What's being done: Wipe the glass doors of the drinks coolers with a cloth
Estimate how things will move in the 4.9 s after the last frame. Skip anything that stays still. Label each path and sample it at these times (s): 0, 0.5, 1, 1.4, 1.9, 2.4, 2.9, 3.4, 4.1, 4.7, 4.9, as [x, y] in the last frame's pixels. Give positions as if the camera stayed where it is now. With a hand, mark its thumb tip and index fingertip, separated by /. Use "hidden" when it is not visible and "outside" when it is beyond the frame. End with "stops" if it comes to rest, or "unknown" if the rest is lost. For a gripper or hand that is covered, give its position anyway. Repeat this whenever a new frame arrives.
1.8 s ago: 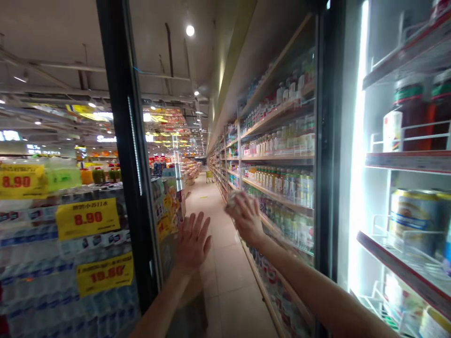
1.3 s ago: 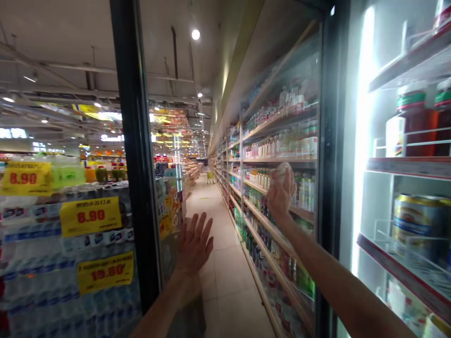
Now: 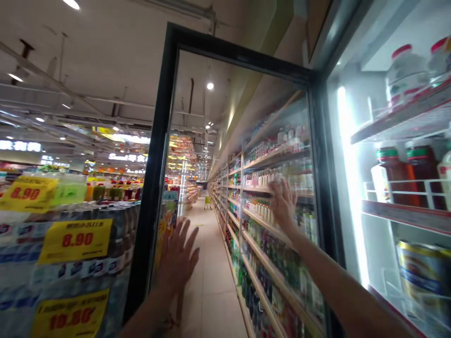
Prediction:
crumpled whitish cloth: [278, 185] [240, 181] [225, 175] [245, 172] [237, 174] [209, 157] [209, 165] [228, 193] [191, 294] [175, 319] [203, 246]
left hand: [196, 248]/[200, 229] [196, 234]/[195, 214] [197, 195]/[195, 179] [197, 197]/[194, 180] [195, 199]/[193, 182] [171, 201]/[177, 186] [152, 204]/[160, 184] [173, 218]/[174, 198] [166, 260]/[173, 238] [162, 275]/[165, 254] [164, 274]/[166, 254]
right hand: [275, 198]/[271, 185] [244, 194]/[234, 186] [231, 190]/[219, 181] [241, 184]/[235, 172] [236, 190]/[228, 177] [209, 172]/[199, 161] [207, 178]/[198, 168] [225, 209]/[215, 198] [201, 306]/[181, 309] outside [204, 266]/[190, 261]

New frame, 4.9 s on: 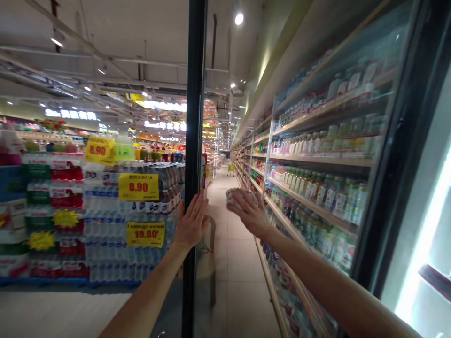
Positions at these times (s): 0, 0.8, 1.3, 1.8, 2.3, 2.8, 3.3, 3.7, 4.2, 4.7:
crumpled whitish cloth: [237, 199] [260, 233] [278, 247] [289, 253] [336, 272] [295, 227] [296, 220] [307, 206] [307, 204] [318, 199]
left hand: [206, 216]/[207, 200] [217, 215]/[217, 200] [230, 224]/[231, 209] [249, 232]/[253, 217] stops
right hand: [239, 215]/[226, 209] [265, 244]/[252, 240] [277, 256]/[266, 249] [287, 260]/[276, 250] [321, 269]/[327, 254] [291, 239]/[283, 226] [290, 234]/[285, 219] [296, 218]/[297, 202] [297, 213]/[299, 197] [304, 212]/[308, 197]

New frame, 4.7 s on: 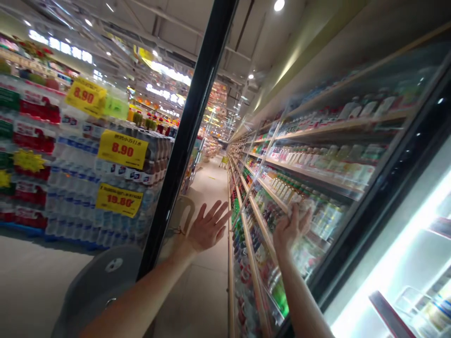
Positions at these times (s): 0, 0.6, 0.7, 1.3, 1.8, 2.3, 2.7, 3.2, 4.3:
crumpled whitish cloth: [302, 209] [269, 221] [251, 229] [272, 214] [270, 216] [249, 214] [297, 204] [283, 203] [276, 195]
left hand: [224, 225]/[232, 212] [224, 226]/[232, 213] [224, 226]/[232, 213] [223, 225]/[232, 212] [223, 225]/[232, 212] [224, 226]/[232, 212] [225, 227]/[234, 212] [227, 223]/[234, 208] [232, 192]/[241, 175]
right hand: [285, 218]/[294, 204] [256, 232]/[253, 217] [247, 239]/[238, 228] [264, 224]/[259, 212] [260, 229]/[256, 215] [248, 225]/[239, 215] [285, 214]/[285, 201] [271, 213]/[270, 201] [268, 206]/[265, 192]

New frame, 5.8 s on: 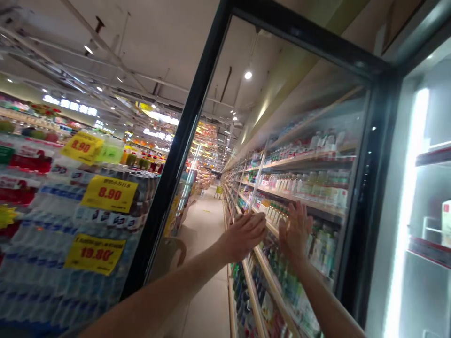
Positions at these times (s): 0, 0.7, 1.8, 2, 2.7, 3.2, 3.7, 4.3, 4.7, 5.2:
crumpled whitish cloth: [256, 223] [226, 166] [228, 153] [259, 203] [231, 168] [221, 165] [214, 164] [213, 178] [215, 171] [212, 174]
left hand: [259, 237]/[266, 225] [231, 178]/[235, 167] [236, 165]/[238, 152] [260, 212]/[268, 205] [233, 182]/[242, 172] [227, 180]/[232, 169] [221, 177]/[225, 165] [219, 193]/[224, 179] [223, 189]/[227, 176] [218, 190]/[223, 175]

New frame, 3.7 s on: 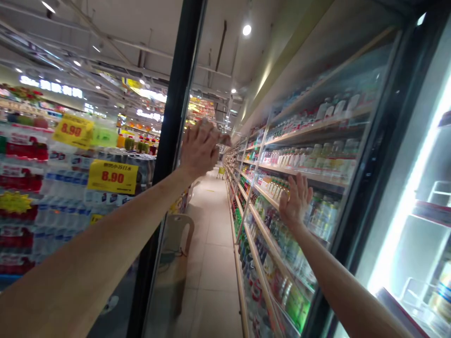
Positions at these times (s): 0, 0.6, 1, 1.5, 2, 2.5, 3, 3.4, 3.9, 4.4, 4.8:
crumpled whitish cloth: [210, 135] [210, 151] [212, 144] [209, 147] [221, 158] [223, 159] [232, 176] [222, 153] [231, 162] [235, 157] [238, 160]
left hand: [219, 150]/[223, 137] [218, 166]/[222, 152] [222, 163]/[225, 148] [217, 163]/[220, 148] [226, 173]/[231, 160] [225, 175]/[232, 161] [230, 188]/[239, 178] [226, 169]/[233, 154] [233, 177]/[241, 164] [232, 168]/[243, 154] [238, 177]/[234, 145]
right hand: [283, 192]/[289, 177] [283, 192]/[289, 178] [284, 193]/[289, 177] [284, 193]/[289, 178] [284, 193]/[290, 178] [284, 193]/[289, 178] [283, 194]/[289, 178] [284, 194]/[290, 178] [284, 193]/[290, 178] [270, 187]/[272, 170] [231, 176]/[230, 160]

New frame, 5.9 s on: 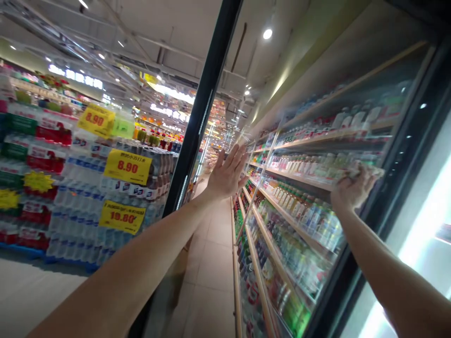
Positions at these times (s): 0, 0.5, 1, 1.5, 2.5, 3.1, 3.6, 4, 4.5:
crumpled whitish cloth: [364, 176] [370, 188] [349, 161] [279, 176] [305, 178] [283, 184] [285, 184] [326, 175] [328, 179]
left hand: [249, 177]/[250, 153] [246, 180]/[250, 158] [244, 181]/[250, 162] [244, 181]/[250, 162] [242, 182]/[250, 164] stops
right hand: [346, 181]/[361, 168] [354, 189]/[365, 181] [350, 170]/[351, 162] [279, 189]/[273, 176] [297, 192]/[298, 177] [283, 199]/[275, 187] [286, 197]/[279, 185] [315, 187]/[321, 173] [315, 192]/[321, 177]

